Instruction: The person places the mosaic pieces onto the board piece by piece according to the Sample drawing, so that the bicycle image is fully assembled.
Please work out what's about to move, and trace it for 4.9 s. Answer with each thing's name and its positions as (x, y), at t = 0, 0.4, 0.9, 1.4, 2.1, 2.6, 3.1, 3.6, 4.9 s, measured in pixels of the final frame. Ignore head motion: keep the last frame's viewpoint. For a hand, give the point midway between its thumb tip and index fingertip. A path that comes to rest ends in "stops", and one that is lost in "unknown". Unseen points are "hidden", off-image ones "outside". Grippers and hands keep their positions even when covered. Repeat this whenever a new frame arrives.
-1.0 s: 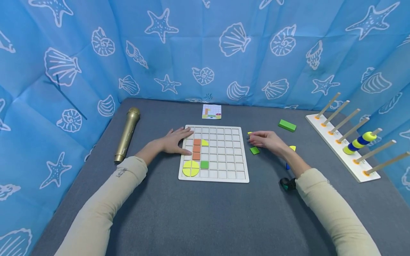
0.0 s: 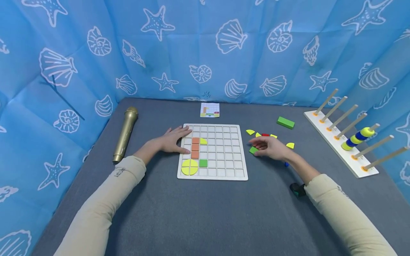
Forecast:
green square tile: (253, 150) (254, 150) (253, 148) (246, 148) (222, 159) (213, 163) stops
right hand: (256, 148) (255, 149) (257, 146) (250, 147) (227, 157) (218, 162) (217, 162) (218, 158) (287, 141)

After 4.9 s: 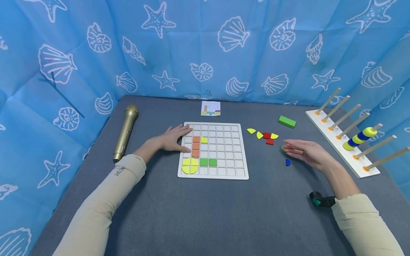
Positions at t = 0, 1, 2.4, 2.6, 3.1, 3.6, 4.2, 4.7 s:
green square tile: (283, 148) (285, 149) (271, 146) (260, 150) (239, 156) (227, 161) (221, 162) (221, 162)
right hand: (289, 141) (289, 144) (276, 145) (266, 148) (245, 155) (232, 160) (227, 162) (228, 159)

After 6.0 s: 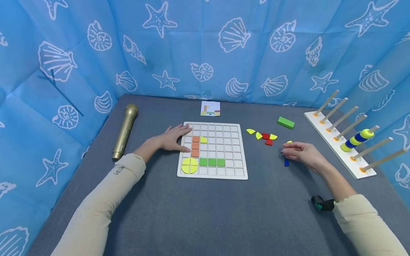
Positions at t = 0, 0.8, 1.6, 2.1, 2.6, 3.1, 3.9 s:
blue semicircle tile: (286, 163) (286, 161) (278, 155) (259, 161) (235, 164) (221, 168) (214, 170)
right hand: (286, 148) (288, 159) (284, 153) (262, 157) (241, 163) (226, 168) (219, 169)

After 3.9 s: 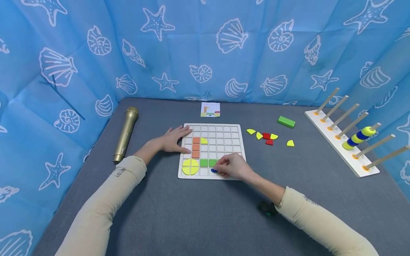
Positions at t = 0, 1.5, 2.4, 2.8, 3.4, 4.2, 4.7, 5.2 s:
yellow quarter-circle tile: (290, 144) (290, 144) (290, 144) (290, 144) (291, 142) (282, 141) (260, 148) (239, 158)
right hand: (219, 170) (245, 149) (291, 132) (298, 131) (292, 140) (285, 138) (263, 146) (244, 156)

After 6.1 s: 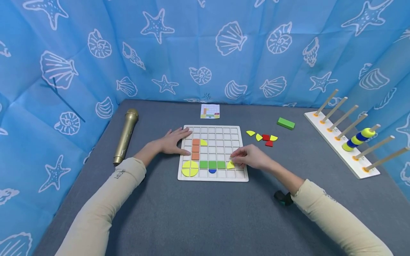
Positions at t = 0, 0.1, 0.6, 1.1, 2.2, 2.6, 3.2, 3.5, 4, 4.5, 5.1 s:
right hand: (236, 159) (236, 157) (228, 152) (229, 155) (276, 134) (284, 134) (277, 136) (275, 136) (276, 137) (276, 137) (274, 139)

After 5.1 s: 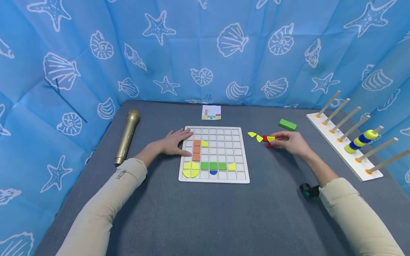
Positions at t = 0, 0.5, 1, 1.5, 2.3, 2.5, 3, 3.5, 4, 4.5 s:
yellow quarter-circle tile: (270, 139) (254, 154) (238, 171) (232, 173) stops
right hand: (275, 140) (260, 155) (244, 171) (238, 175) (239, 169) (238, 170) (238, 168) (259, 141) (270, 130) (263, 132)

